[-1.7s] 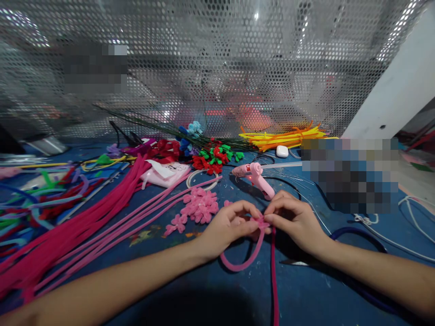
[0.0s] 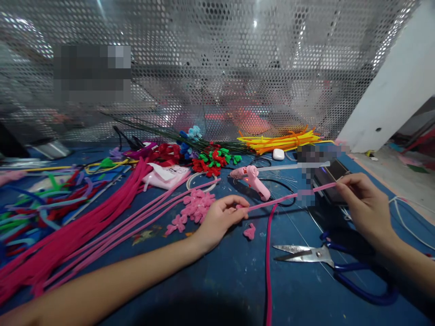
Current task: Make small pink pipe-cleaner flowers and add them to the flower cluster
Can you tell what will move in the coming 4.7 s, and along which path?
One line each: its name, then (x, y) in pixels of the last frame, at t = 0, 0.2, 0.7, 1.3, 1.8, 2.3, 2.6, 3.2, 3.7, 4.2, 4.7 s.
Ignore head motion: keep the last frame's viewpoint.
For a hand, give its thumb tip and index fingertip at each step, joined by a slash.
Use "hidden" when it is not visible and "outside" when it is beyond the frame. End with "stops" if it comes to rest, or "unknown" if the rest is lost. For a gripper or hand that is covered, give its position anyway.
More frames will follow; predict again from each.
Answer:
light pink pipe cleaner: (289, 197) (289, 196) (283, 219) (278, 219) (270, 216) (270, 228) (270, 224) (275, 224) (276, 224) stops
small pink pipe-cleaner flower: (243, 211) (241, 210) (245, 214) (249, 209) (246, 212) (252, 229) (251, 220) (252, 224) (249, 224) (248, 221) (251, 218)
left hand: (249, 210)/(248, 206) (248, 209)/(247, 206) (251, 214)/(246, 204) (245, 209)/(245, 208) (246, 213)/(243, 209) (250, 229)/(253, 223) (244, 213)/(251, 206) (252, 228)/(263, 223) (248, 228)/(256, 225) (250, 226)/(255, 222) (254, 222)/(255, 224)
right hand: (337, 184)/(339, 186) (337, 183)/(339, 184) (309, 220)/(301, 202) (251, 217)/(247, 224) (255, 220)/(250, 217) (255, 224)/(252, 228) (259, 221)/(257, 224) (255, 224)/(256, 226) (257, 223)/(256, 224) (258, 220)/(257, 222) (259, 219)/(258, 221)

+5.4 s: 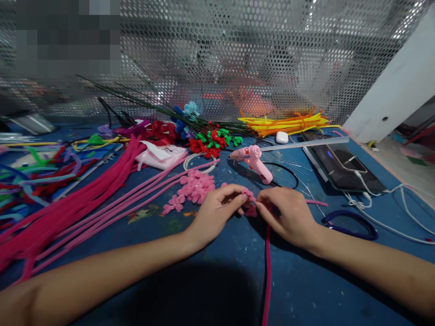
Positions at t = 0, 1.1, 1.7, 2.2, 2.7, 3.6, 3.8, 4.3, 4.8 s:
light pink pipe cleaner: (282, 201) (280, 205) (273, 211) (272, 198) (282, 172) (300, 183) (282, 178) (287, 175) (287, 175)
blue-handled scissors: (336, 228) (336, 228) (336, 228) (336, 228) (335, 243) (288, 221) (284, 212) (297, 201) (300, 222)
small pink pipe-cleaner flower: (249, 197) (250, 208) (244, 189) (234, 181) (243, 191) hidden hidden (249, 204) (249, 206)
left hand: (249, 195)/(252, 197) (249, 211)/(245, 228) (246, 191)/(254, 192) (238, 179)/(239, 177) (243, 190)/(239, 191) (254, 214)/(249, 210) (250, 211)/(247, 203) (251, 204)/(246, 201) (253, 203)/(246, 200)
right hand: (258, 204)/(258, 204) (256, 208)/(258, 211) (251, 227)/(243, 197) (321, 205)/(316, 204) (382, 255)/(349, 238) (284, 224)/(301, 212) (278, 218)/(296, 208) (289, 210)/(309, 213) (302, 214)/(309, 215)

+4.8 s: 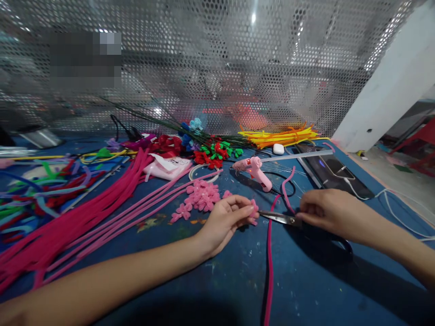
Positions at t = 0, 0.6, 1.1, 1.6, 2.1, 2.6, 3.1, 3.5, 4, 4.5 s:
blue-handled scissors: (299, 223) (321, 244) stops
small pink pipe-cleaner flower: (253, 210) (256, 219) (258, 217) (261, 198) (258, 204) stops
left hand: (257, 207)/(250, 206) (264, 215)/(241, 206) (262, 210)/(244, 207) (232, 187)/(246, 180) (251, 213)/(262, 209) (248, 205)/(253, 196) (254, 229)/(270, 219) (231, 196)/(234, 196) (208, 209)/(218, 212) (163, 194)/(168, 195)
right hand: (300, 217)/(306, 218) (267, 221)/(259, 218) (268, 220)/(268, 223) (269, 201)/(271, 204) (271, 194)/(265, 196) (271, 232)/(277, 226) (272, 208)/(281, 214) (270, 213)/(280, 218) (271, 214)/(279, 221) (279, 202)/(282, 204)

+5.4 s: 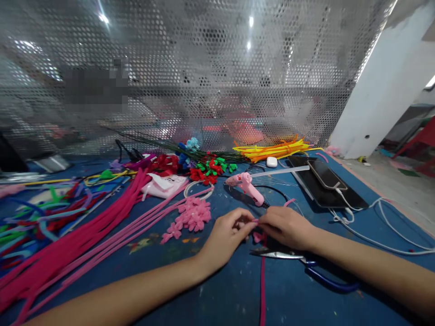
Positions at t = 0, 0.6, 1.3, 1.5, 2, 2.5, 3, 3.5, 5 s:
light pink pipe cleaner: (275, 214) (270, 217) (276, 226) (279, 226) (286, 225) (294, 224) (254, 214) (255, 215) (251, 218)
magenta pipe cleaner: (263, 276) (262, 288) (220, 132) (41, 254) (43, 264) hidden hidden hidden hidden
left hand: (256, 223)/(255, 225) (248, 211)/(247, 218) (256, 223)/(258, 228) (261, 236)/(261, 235) unknown
right hand: (261, 226)/(260, 228) (266, 271)/(259, 267) (215, 184)/(212, 183) (119, 206)/(118, 206) (106, 207)/(99, 205) (241, 224)/(236, 219) (253, 213)/(251, 213) (259, 212)/(261, 217) (257, 213)/(261, 219)

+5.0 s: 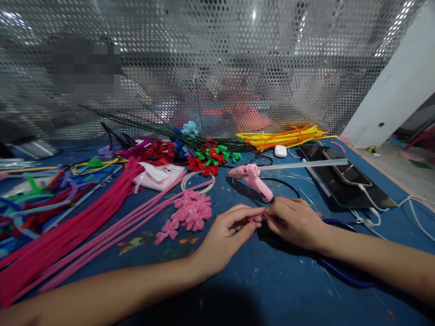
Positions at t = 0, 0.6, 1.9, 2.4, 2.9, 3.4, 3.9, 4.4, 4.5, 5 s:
left hand: (258, 224)/(269, 212) (261, 231)/(259, 224) (253, 221)/(253, 221) (254, 219)/(256, 218) (257, 219)/(258, 217) (256, 216)/(255, 216) (257, 217)/(255, 221) (255, 216)/(254, 226) (255, 215)/(253, 227) (258, 218)/(253, 225)
right hand: (267, 213)/(271, 220) (263, 225)/(264, 224) (256, 233)/(262, 232) (260, 229)/(257, 227) (260, 224)/(262, 228) (260, 226)/(266, 233) (261, 224)/(259, 223) (266, 223)/(259, 225) (266, 225)/(258, 224) (263, 240)/(266, 241)

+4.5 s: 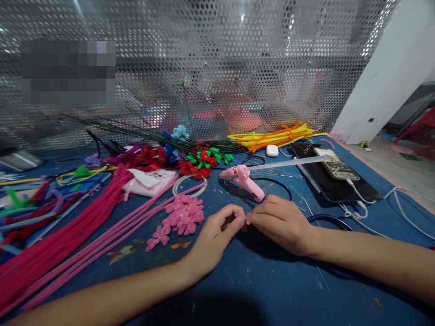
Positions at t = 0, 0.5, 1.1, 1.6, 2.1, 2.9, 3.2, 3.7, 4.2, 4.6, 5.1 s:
light pink pipe cleaner: (249, 218) (250, 219) (247, 222) (249, 228) (247, 218) (250, 227) (249, 224) (243, 235) (248, 234) (247, 230) (242, 221)
left hand: (246, 215)/(244, 227) (249, 218)/(244, 225) (249, 221)/(245, 227) (253, 231)/(245, 234) (249, 223)/(246, 223) (246, 238)/(250, 241) (246, 221)/(249, 219) (242, 207)/(240, 216) (243, 206)/(240, 215) (244, 209)/(238, 215) (240, 207)/(243, 203)
right hand: (256, 224)/(248, 223) (254, 240)/(257, 240) (247, 228)/(252, 224) (250, 230)/(256, 235) (251, 222)/(253, 227) (253, 233)/(254, 237) (254, 223)/(258, 235) (247, 218)/(239, 226) (250, 211)/(249, 214) (247, 225)/(252, 225) (250, 226)/(254, 230)

